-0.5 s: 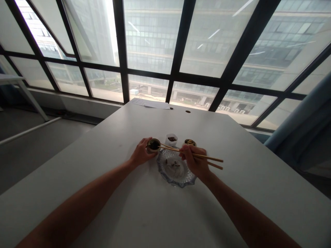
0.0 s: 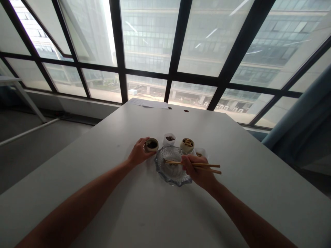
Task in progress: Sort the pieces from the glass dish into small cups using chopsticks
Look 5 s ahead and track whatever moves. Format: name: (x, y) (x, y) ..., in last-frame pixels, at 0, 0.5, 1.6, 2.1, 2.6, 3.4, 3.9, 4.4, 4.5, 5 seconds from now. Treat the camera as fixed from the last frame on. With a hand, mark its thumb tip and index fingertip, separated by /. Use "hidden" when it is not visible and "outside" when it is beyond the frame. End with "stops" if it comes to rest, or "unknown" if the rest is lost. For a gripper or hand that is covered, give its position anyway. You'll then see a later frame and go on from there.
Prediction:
pair of wooden chopsticks: (192, 165) (207, 156) (211, 161) (214, 157) (214, 159) (216, 164) (206, 152) (209, 153) (208, 159) (207, 168)
small reddish-brown food piece: hidden hidden hidden (176, 156) (178, 157) (179, 145) (177, 134) hidden hidden hidden
left hand: (155, 151)/(150, 138) (155, 151)/(151, 138) (155, 151)/(150, 138) (154, 151)/(150, 138) (155, 151)/(150, 138) (155, 146)/(148, 136) (173, 142)/(172, 125) (174, 142)/(172, 127) (174, 142)/(172, 129) (155, 142)/(152, 135)
right hand: (182, 156)/(185, 170) (208, 145)/(199, 153) (201, 153)/(200, 164) (213, 147)/(206, 156) (213, 149)/(206, 157) (211, 155)/(203, 159) (201, 145)/(196, 152) (204, 145)/(197, 153) (200, 151)/(197, 161) (197, 160)/(198, 172)

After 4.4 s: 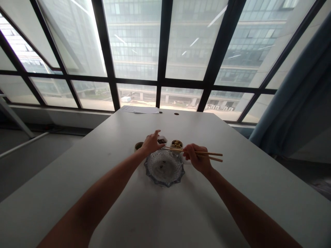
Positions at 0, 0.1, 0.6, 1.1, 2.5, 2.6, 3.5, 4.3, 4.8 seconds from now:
pair of wooden chopsticks: (193, 152) (192, 158) (191, 166) (193, 166) (186, 173) (186, 174) (192, 170) (166, 155) (191, 164)
left hand: (164, 145)/(161, 131) (164, 145)/(161, 132) (145, 147)/(142, 140) (145, 153)/(139, 142) stops
right hand: (186, 145)/(183, 153) (184, 151)/(183, 161) (181, 159)/(185, 171) (182, 160)/(185, 169) (175, 168)/(182, 177) (175, 169)/(180, 177) (179, 163)/(183, 173) (154, 151)/(158, 157) (179, 158)/(183, 171)

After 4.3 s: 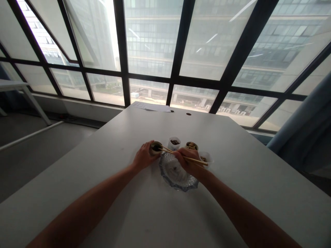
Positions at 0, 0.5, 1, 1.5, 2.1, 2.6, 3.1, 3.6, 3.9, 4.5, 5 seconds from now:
pair of wooden chopsticks: (184, 156) (212, 170) (214, 172) (210, 173) (208, 168) (202, 157) (182, 157) (179, 169) (273, 194) stops
scalloped glass dish: (178, 172) (178, 172) (178, 172) (178, 172) (178, 172) (178, 172) (178, 172) (178, 172) (178, 172) (199, 187) (259, 203)
pale green cup of dark pieces: (156, 149) (156, 148) (156, 147) (156, 148) (156, 148) (156, 148) (155, 148) (156, 149) (156, 149) (160, 151) (162, 152)
small dark food piece: (175, 168) (175, 168) (175, 168) (174, 168) (174, 165) (163, 143) hidden hidden hidden hidden hidden
left hand: (159, 153)/(155, 141) (159, 153)/(154, 141) (159, 153)/(154, 141) (158, 153)/(154, 141) (159, 153)/(154, 141) (159, 154)/(154, 141) (159, 153)/(155, 141) (158, 153)/(154, 140) (158, 154)/(155, 142) (164, 155)/(158, 143) (167, 156)/(159, 143)
right hand: (173, 151)/(175, 158) (201, 163)/(202, 176) (203, 165)/(204, 178) (198, 168)/(200, 178) (196, 163)/(199, 174) (198, 148)/(190, 153) (172, 154)/(172, 157) (176, 170)/(172, 166) (191, 163)/(188, 158) (221, 186)/(212, 179) (283, 203)/(269, 197)

